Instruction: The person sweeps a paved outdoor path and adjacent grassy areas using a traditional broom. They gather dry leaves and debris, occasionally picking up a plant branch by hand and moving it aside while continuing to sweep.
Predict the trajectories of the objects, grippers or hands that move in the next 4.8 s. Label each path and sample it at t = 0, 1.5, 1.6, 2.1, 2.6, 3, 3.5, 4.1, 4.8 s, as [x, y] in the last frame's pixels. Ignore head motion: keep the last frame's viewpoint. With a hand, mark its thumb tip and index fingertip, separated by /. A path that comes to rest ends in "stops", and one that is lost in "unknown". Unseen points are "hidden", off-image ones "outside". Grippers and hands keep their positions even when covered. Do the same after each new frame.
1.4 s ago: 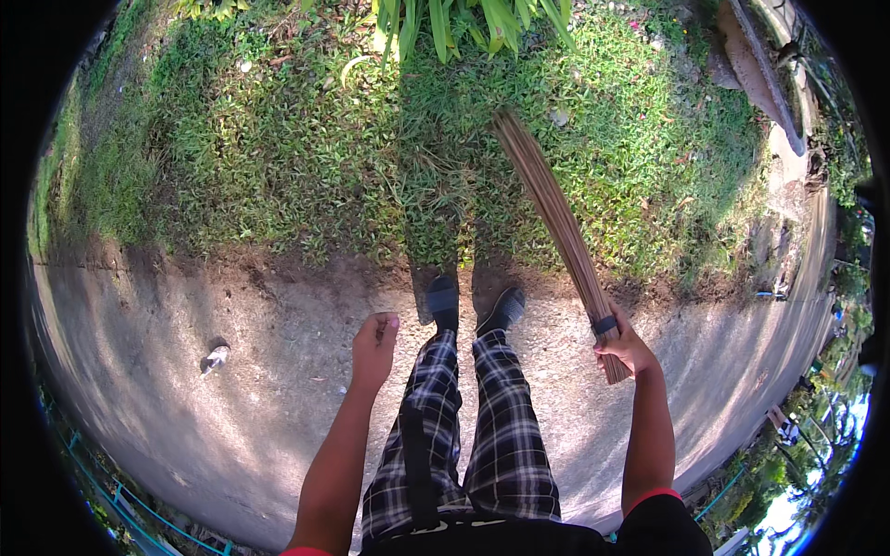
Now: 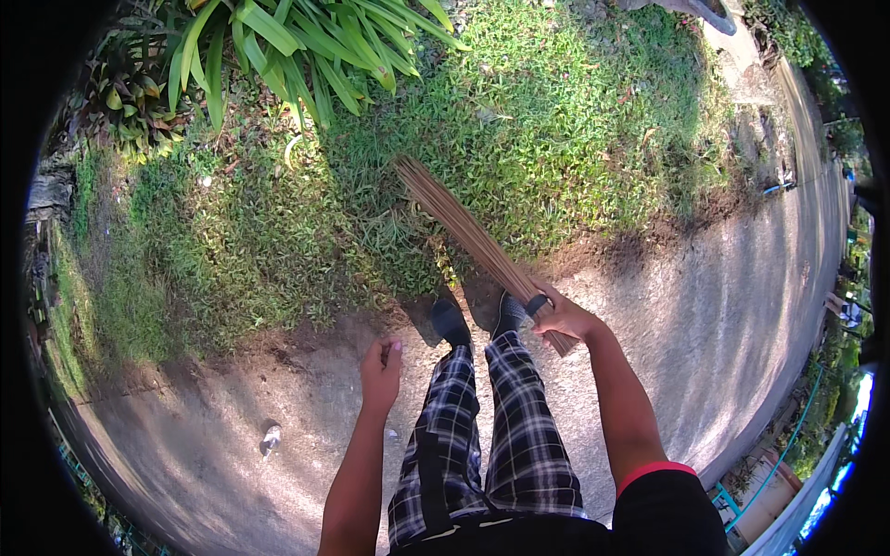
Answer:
brown stick broom: [484, 250] [583, 305] [637, 312] [583, 294] [664, 381] [685, 282] [691, 279] [716, 296] [736, 303]
left hand: [398, 346]/[399, 343] [423, 329]/[422, 325] [427, 327]/[426, 323] [519, 321]/[513, 318] [622, 321]/[616, 318] [662, 303]/[655, 300] [675, 257]/[669, 256] [691, 237]/[684, 236] [709, 274]/[703, 273]
right hand: [531, 324]/[530, 273] [588, 392]/[597, 361] [617, 376]/[626, 356] [586, 370]/[584, 343] [646, 383]/[642, 388] [675, 351]/[673, 327] [683, 297]/[679, 299] [708, 301]/[703, 306] [725, 309]/[724, 311]

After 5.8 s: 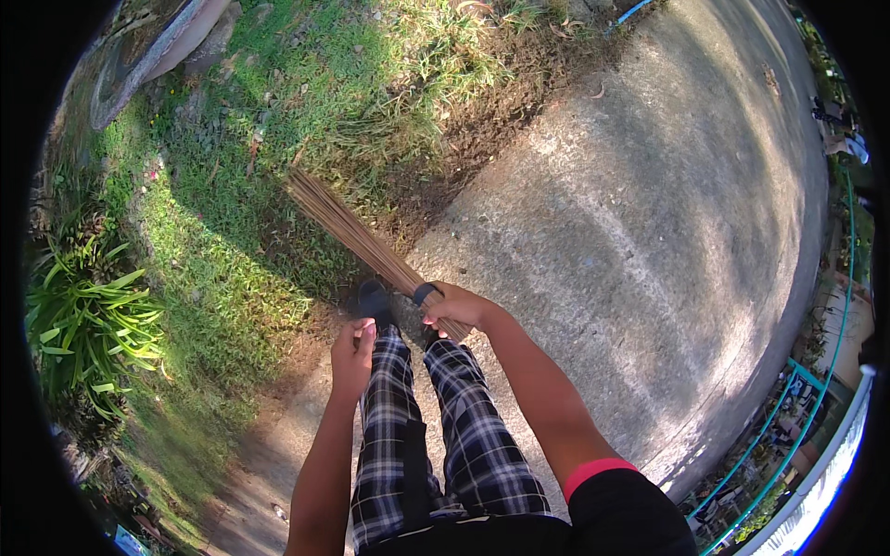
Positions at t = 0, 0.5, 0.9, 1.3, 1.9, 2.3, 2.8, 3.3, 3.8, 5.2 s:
brown stick broom: [377, 254] [621, 237] [448, 182] [577, 164] [660, 181] [535, 102] [616, 106] [696, 125] [571, 78] [608, 59]
left hand: [371, 328]/[371, 324] [399, 253]/[399, 254] [392, 200]/[393, 204] [396, 199]/[395, 204] [395, 182]/[396, 186] [426, 165]/[426, 171] [532, 137]/[528, 142] [555, 112]/[549, 118] [573, 86]/[566, 93] [586, 26]/[581, 32]
right hand: [432, 321]/[430, 293] [593, 249]/[596, 253] [547, 280]/[536, 252] [561, 189]/[566, 193] [645, 203]/[648, 209] [599, 175]/[592, 165] [612, 134]/[612, 138] [694, 162]/[695, 163] [660, 137]/[644, 126] [644, 86]/[631, 90]

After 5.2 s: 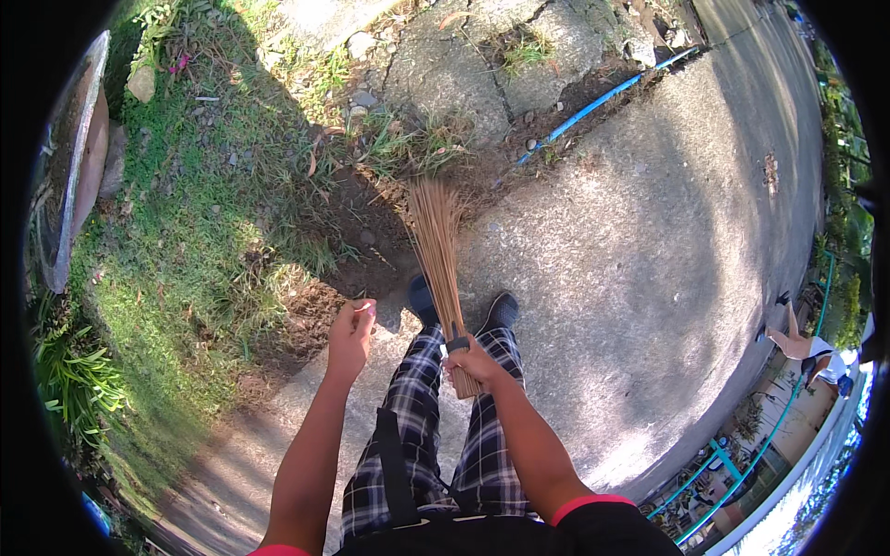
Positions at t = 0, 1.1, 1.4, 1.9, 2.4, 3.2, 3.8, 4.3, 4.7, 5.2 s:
brown stick broom: [445, 286] [681, 237] [532, 243] [625, 208] [671, 193] [714, 202] [705, 148] [646, 140] [716, 125] [726, 124]
left hand: [371, 307]/[373, 304] [505, 273]/[502, 268] [513, 274]/[509, 272] [519, 268]/[516, 265] [544, 235]/[539, 233] [591, 160]/[584, 163] [600, 114]/[595, 117] [639, 101]/[633, 102] [662, 120]/[657, 122] [661, 119]/[655, 123]
right hand: [459, 356]/[461, 333] [668, 277]/[671, 276] [581, 305]/[569, 282] [617, 253]/[615, 255] [686, 270]/[682, 258] [698, 220]/[699, 224] [723, 201]/[716, 196] [712, 190]/[694, 169] [711, 141]/[710, 143] [736, 156]/[732, 152]

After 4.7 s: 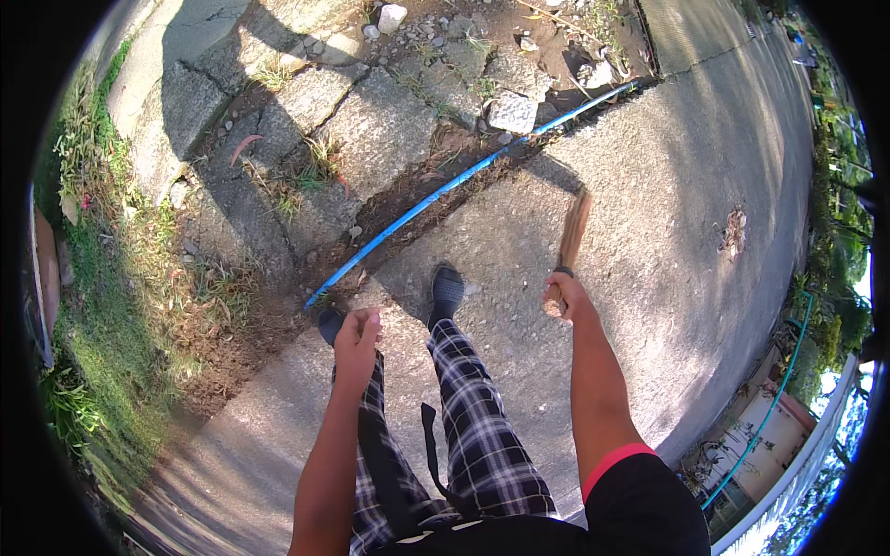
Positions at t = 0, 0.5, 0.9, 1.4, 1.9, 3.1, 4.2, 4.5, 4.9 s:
brown stick broom: [569, 252] [594, 245] [439, 264] [408, 212] [329, 214] [216, 386] [231, 432] [189, 418] [169, 367]
left hand: [373, 317]/[376, 313] [372, 314]/[376, 313] [367, 331]/[369, 327] [336, 365]/[344, 361] [306, 380]/[322, 378] [236, 406]/[246, 399] [239, 456]/[244, 441] [219, 453]/[217, 445] [181, 381]/[190, 368]
right hand: [544, 284]/[552, 280] [589, 307]/[593, 292] [478, 336]/[475, 301] [419, 262]/[428, 241] [414, 322]/[409, 264] [246, 432]/[250, 407] [251, 463]/[252, 456] [234, 460]/[232, 442] [193, 392]/[197, 377]

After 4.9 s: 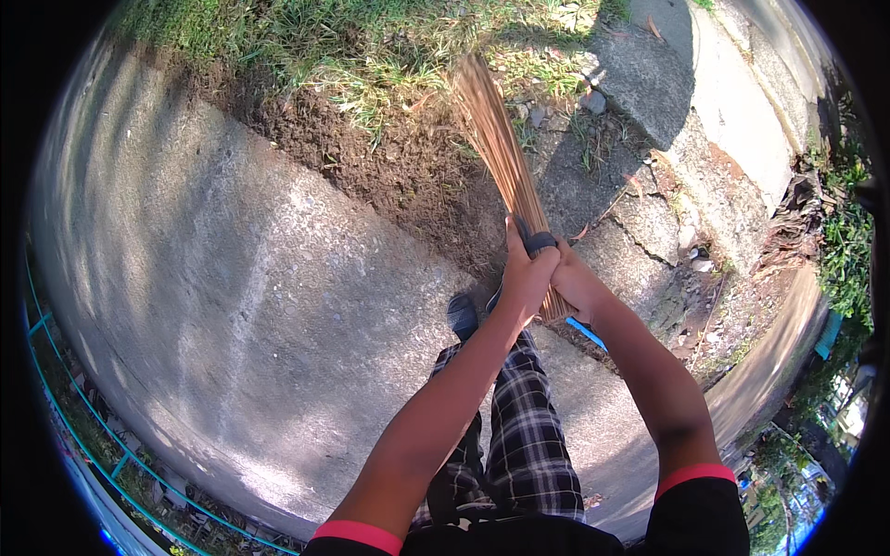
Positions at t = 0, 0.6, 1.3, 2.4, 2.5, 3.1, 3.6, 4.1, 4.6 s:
brown stick broom: [513, 188] [482, 152] [473, 199] [489, 144] [519, 141] [551, 181] [658, 274] [618, 195] [516, 110]
left hand: [546, 259]/[519, 231] [519, 209]/[486, 190] [544, 250]/[489, 238] [542, 252]/[504, 227] [565, 258]/[531, 230] [485, 237]/[479, 235] [463, 197]/[459, 200] [439, 176]/[438, 182] [424, 175]/[422, 182]
right hand: [532, 277]/[525, 259] [516, 227]/[507, 208] [535, 276]/[521, 250] [538, 278]/[530, 249] [564, 288]/[555, 254] [528, 239]/[535, 232] [629, 289]/[627, 294] [608, 309]/[614, 283] [476, 156]/[500, 155]

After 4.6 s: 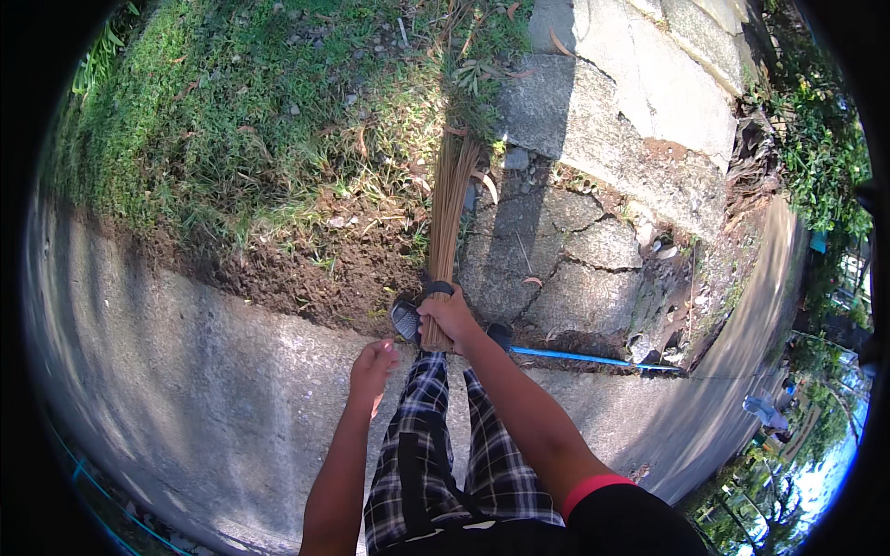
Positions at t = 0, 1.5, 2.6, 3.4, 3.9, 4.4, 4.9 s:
brown stick broom: [444, 240] [350, 273] [378, 296] [334, 253] [353, 187] [441, 148] [622, 43]
left hand: [389, 346]/[389, 342] [342, 350]/[350, 346] [402, 314]/[393, 311] [347, 270]/[343, 274] [312, 312]/[322, 314] [330, 257]/[338, 265] [378, 130]/[381, 136]
right hand: [423, 308]/[444, 286] [362, 348]/[376, 309] [398, 395]/[411, 354] [344, 335]/[361, 307] [421, 280]/[416, 239] [433, 224]/[458, 195] [622, 99]/[624, 97]

